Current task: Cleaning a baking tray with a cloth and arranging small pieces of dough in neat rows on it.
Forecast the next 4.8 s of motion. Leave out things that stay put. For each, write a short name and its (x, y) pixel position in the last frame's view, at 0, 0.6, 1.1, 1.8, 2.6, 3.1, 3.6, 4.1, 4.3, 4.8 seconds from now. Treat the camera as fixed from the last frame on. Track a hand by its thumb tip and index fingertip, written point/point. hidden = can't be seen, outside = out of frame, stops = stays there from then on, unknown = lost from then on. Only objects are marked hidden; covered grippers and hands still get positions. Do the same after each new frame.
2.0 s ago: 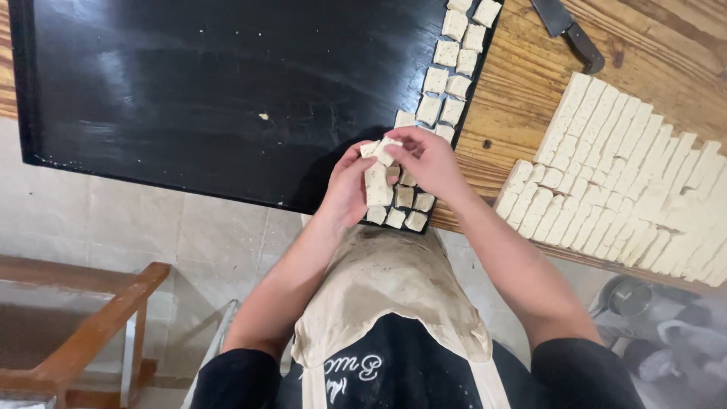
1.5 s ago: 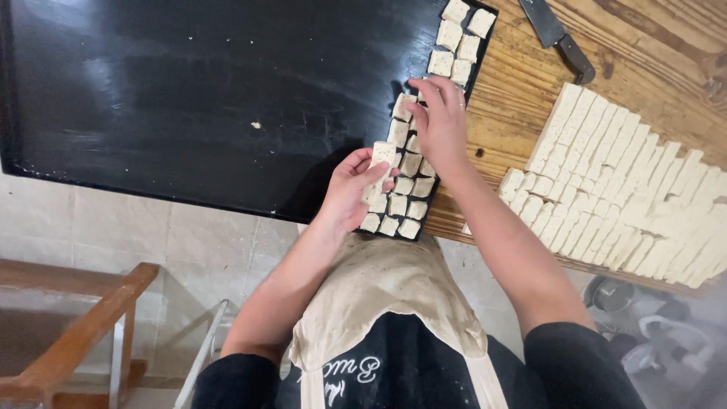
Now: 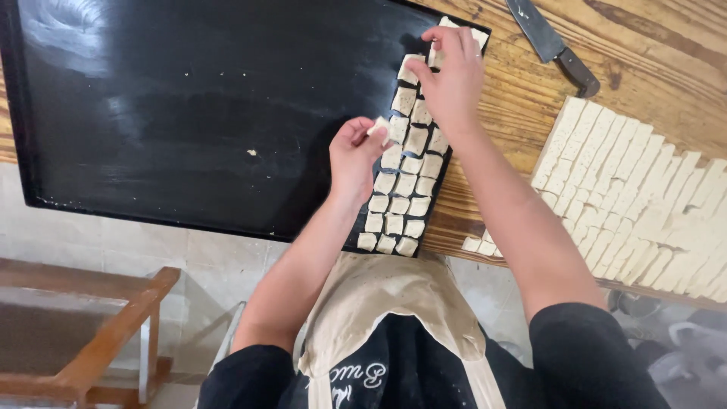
square dough piece: (381, 131) (421, 35) (421, 35) (421, 35) (421, 35) (421, 35) (421, 35) (421, 35) (421, 35) hidden
square dough piece: hidden hidden (520, 196) (520, 196) (510, 207) (564, 207) (506, 210) (349, 242) stops
square dough piece: hidden hidden hidden hidden hidden (538, 208) (449, 242) (319, 245) (334, 242) (354, 218)
square dough piece: hidden hidden hidden hidden hidden (528, 223) (440, 257) (314, 261) (327, 255) (332, 247)
square dough piece: hidden hidden hidden hidden hidden (516, 226) (430, 264) (312, 272) (321, 266) (327, 259)
left hand: (383, 129)/(374, 127) (372, 167)/(370, 156) (427, 224)/(434, 212) (490, 242)/(488, 219) (511, 257)/(494, 231) (544, 253)/(544, 218) (451, 271)/(453, 250) (317, 276)/(315, 254) (329, 270)/(327, 249) (330, 268)/(330, 241)
right hand: (409, 61)/(424, 42) (467, 7)/outside (500, 239)/(507, 212) (504, 242)/(502, 222) (515, 221)/(513, 198) (541, 219)/(554, 194) (513, 215)/(509, 202) (345, 249)/(350, 237) (346, 239)/(343, 224) (339, 228)/(350, 211)

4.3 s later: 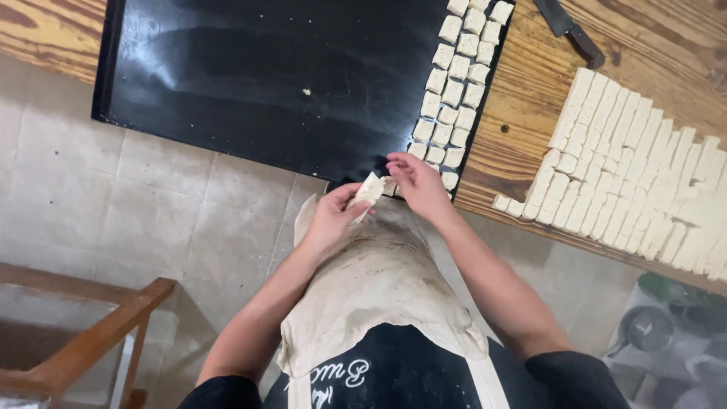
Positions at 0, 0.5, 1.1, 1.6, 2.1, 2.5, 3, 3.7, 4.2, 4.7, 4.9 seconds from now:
square dough piece: (374, 184) (393, 163) stops
square dough piece: (366, 197) (371, 190) (400, 140) stops
square dough piece: (358, 211) (364, 205) (382, 172) (407, 121) stops
square dough piece: (501, 203) (501, 203) (501, 203) (501, 203) (501, 203) (500, 205) (412, 118) (416, 96) stops
square dough piece: (516, 208) (516, 208) (516, 208) (516, 208) (516, 208) (517, 211) (485, 125) (419, 77) stops
square dough piece: hidden hidden hidden hidden hidden hidden hidden hidden (601, 66) (595, 80) (598, 88)
left hand: (372, 203)/(370, 185) (372, 202)/(372, 177) (384, 172)/(374, 163) (377, 143)/(375, 131) (475, 181)/(485, 174) (499, 213)/(505, 203) (415, 121)/(414, 108) (412, 96)/(406, 85) (490, 96)/(486, 95) (586, 118)/(573, 78) (589, 121)/(587, 89)
right hand: (390, 169)/(388, 157) (383, 162)/(393, 149) (394, 137)/(405, 126) (401, 118)/(412, 98) (521, 215)/(530, 200) (513, 215)/(525, 204) (489, 131)/(490, 118) (420, 72)/(424, 60) (593, 69)/(605, 57) (593, 91)/(593, 61) (601, 92)/(605, 79)

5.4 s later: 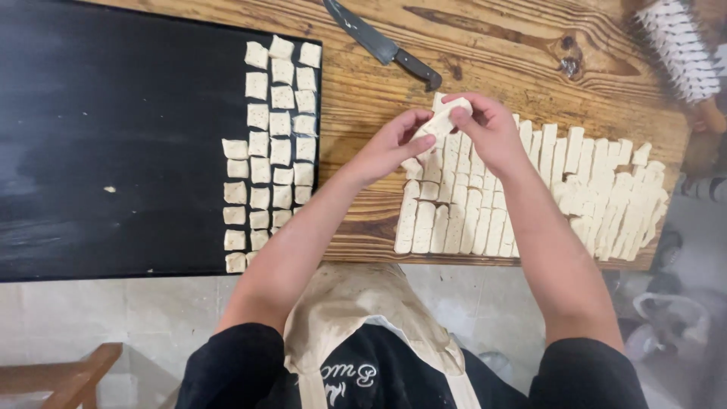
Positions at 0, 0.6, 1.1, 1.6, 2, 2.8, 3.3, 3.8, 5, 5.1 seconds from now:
square dough piece: (458, 109) (233, 124) stops
square dough piece: (438, 125) (221, 185) (228, 105) (229, 99) stops
square dough piece: (424, 141) (225, 206) (234, 164) (238, 97) (226, 65) stops
square dough piece: (411, 167) (411, 167) (411, 167) (411, 167) (411, 167) (328, 102) (234, 40) stops
square dough piece: hidden hidden hidden hidden hidden hidden hidden hidden (403, 209) (360, 224)
square dough piece: hidden hidden hidden hidden hidden hidden hidden hidden (385, 222) (344, 237)
short dough strip: hidden hidden hidden hidden hidden hidden (406, 213) (406, 213) (355, 274) (318, 274)
left hand: (436, 139)/(439, 117) (217, 200)/(210, 176) (217, 159)/(213, 145) (222, 109)/(208, 92) (195, 86)/(193, 80) (156, 138)/(157, 120) (121, 200)/(125, 186) (342, 232)/(344, 208) (363, 267)/(366, 251) (328, 271)/(320, 243)
right hand: (452, 111)/(448, 98) (221, 122)/(221, 102) (207, 105)/(212, 92) (205, 90)/(209, 79) (207, 42)/(221, 34) (318, 104)/(323, 91) (236, 33)/(251, 34) (411, 188)/(415, 160) (388, 226)/(396, 210) (348, 242)/(353, 223)

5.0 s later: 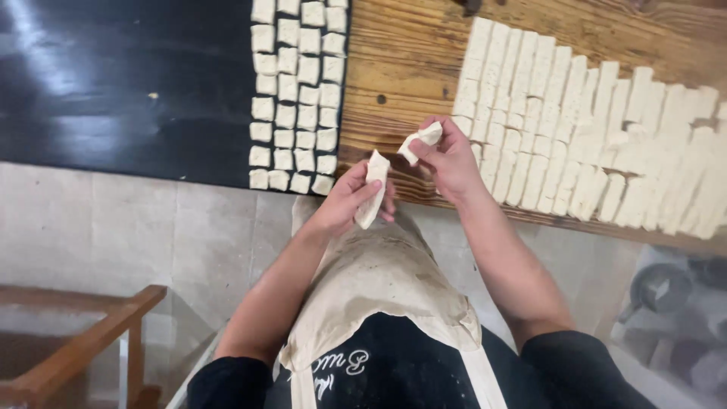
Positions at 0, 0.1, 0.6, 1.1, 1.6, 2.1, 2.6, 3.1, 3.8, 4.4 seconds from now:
square dough piece: (429, 133) (384, 146) (238, 166) (236, 175) stops
square dough piece: (410, 150) (367, 162) (210, 188) (234, 154) stops
short dough strip: (371, 189) (336, 184) (180, 195) (201, 187) (221, 196) (218, 174) (215, 149) (235, 119) (243, 65) (243, 65)
short dough strip: hidden hidden hidden hidden hidden hidden hidden hidden (463, 18) (489, 32)
left hand: (381, 184)/(386, 170) (344, 181)/(340, 157) (195, 195)/(176, 173) (193, 183)/(201, 161) (220, 190)/(227, 176) (211, 173)/(221, 162) (201, 150)/(207, 134) (215, 119)/(210, 112) (186, 113)/(192, 110) (465, 82)/(451, 42)
right hand: (411, 145)/(422, 130) (368, 157)/(375, 140) (225, 169)/(230, 156) (211, 150)/(215, 143) (212, 135)/(218, 130) (198, 146)/(204, 137) (196, 137)/(201, 127) (204, 85)/(211, 80) (391, 56)/(402, 41) (480, 42)/(494, 16)

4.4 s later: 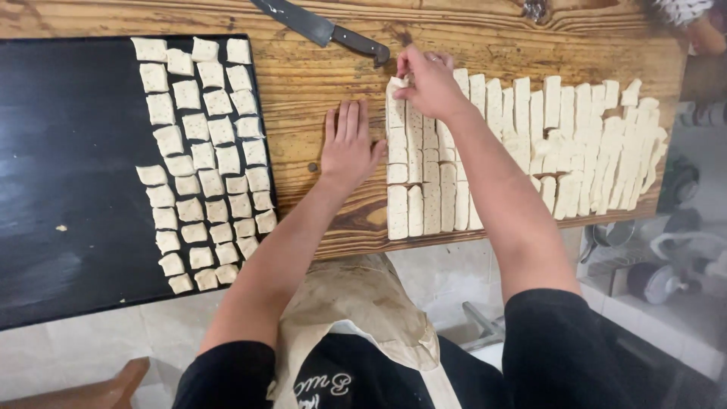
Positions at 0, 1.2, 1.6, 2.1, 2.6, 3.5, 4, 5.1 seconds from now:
short dough strip: (396, 100) (339, 136) (162, 144) (123, 166) (139, 147) stops
short dough strip: (398, 142) (300, 187) (159, 248) (104, 225) (99, 223) (60, 215) (62, 198) (92, 260)
left hand: (387, 139)/(364, 100) (303, 154)/(312, 145) (167, 224)/(152, 207) (105, 214)/(105, 183) (122, 200)/(124, 183) (57, 213)/(61, 192) (57, 203)/(68, 180) (97, 258)/(68, 256)
right hand: (392, 99)/(399, 72) (344, 128)/(340, 111) (156, 149)/(148, 130) (101, 177)/(98, 157) (78, 189)/(74, 172) (78, 126)/(80, 107) (95, 79)/(98, 72) (104, 85)/(101, 82)

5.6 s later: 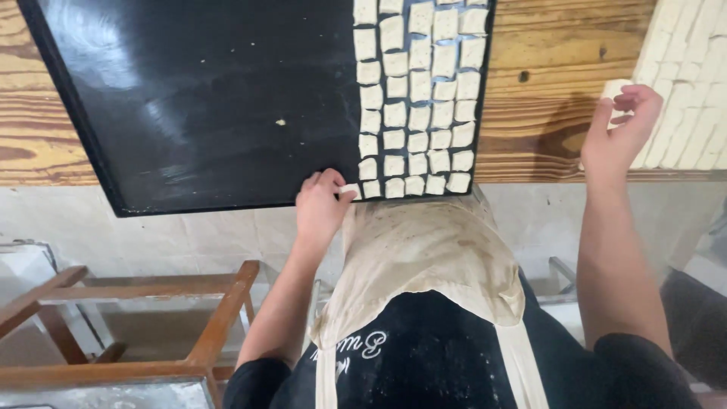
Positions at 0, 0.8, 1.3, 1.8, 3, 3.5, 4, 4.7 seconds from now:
square dough piece: (616, 90) (620, 107) (657, 118) (462, 141) (336, 172) stops
short dough strip: (600, 131) (600, 131) (590, 148) (411, 201) (327, 195) (325, 173) (324, 149) (338, 73)
left hand: (350, 195)/(341, 188) (606, 156)/(590, 108) (614, 161)/(614, 123) (417, 197)/(410, 178) (334, 196)/(330, 177) (325, 179)/(319, 161) (322, 152)/(311, 145) (313, 154)/(310, 147)
right hand: (611, 102)/(623, 91) (604, 134)/(611, 104) (648, 128)/(648, 105) (461, 140)/(466, 124) (318, 192)/(320, 180) (319, 140)/(323, 131) (322, 105)/(322, 97) (477, 61)/(490, 23)

